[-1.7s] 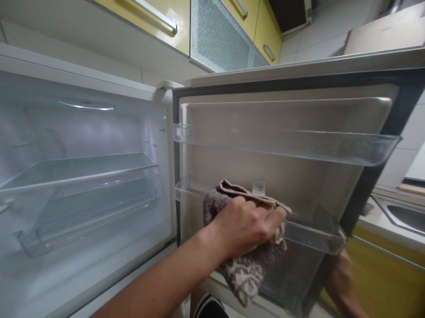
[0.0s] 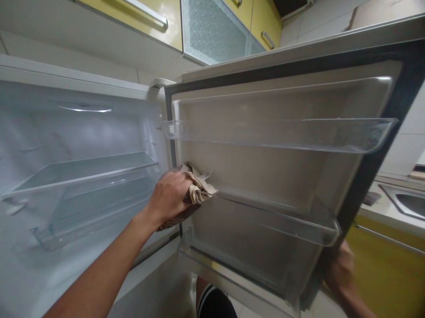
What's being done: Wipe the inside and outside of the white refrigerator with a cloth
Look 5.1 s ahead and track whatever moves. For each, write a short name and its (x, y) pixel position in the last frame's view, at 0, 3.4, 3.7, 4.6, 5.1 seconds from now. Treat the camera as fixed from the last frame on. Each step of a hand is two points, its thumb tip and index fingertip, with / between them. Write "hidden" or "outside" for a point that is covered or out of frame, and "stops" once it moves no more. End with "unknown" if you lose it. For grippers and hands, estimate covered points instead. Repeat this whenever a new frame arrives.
brown and cream patterned cloth: (193, 192) (262, 213) (256, 215) (290, 235) (200, 206)
refrigerator door with clear shelves: (269, 181) (282, 173) hidden hidden (277, 179)
left hand: (193, 194)/(189, 192) (360, 242)/(334, 226) (393, 276)/(329, 223) (304, 196)/(302, 202) (205, 177)/(191, 193)

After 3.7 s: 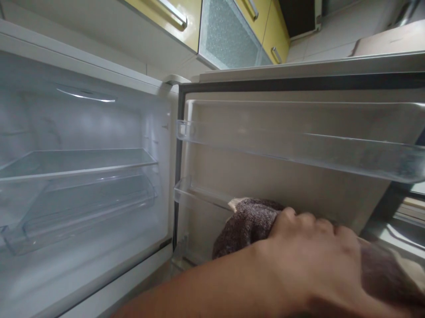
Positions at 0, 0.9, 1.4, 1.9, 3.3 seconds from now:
brown and cream patterned cloth: (266, 231) (306, 259) (204, 215) (250, 237) (256, 219)
left hand: outside/(348, 249) (323, 217)/(319, 223) (213, 184)/(194, 200) (277, 209)/(262, 203) (290, 182)/(277, 189)

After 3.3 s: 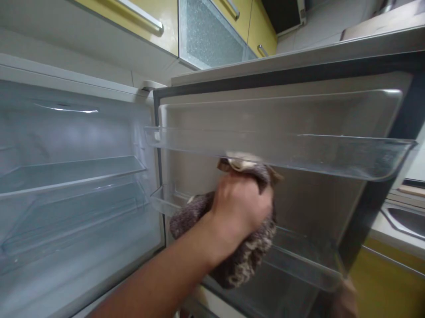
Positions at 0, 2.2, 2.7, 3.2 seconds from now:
brown and cream patterned cloth: (236, 225) hidden (213, 149) hidden
refrigerator door with clear shelves: (279, 190) hidden hidden (250, 228)

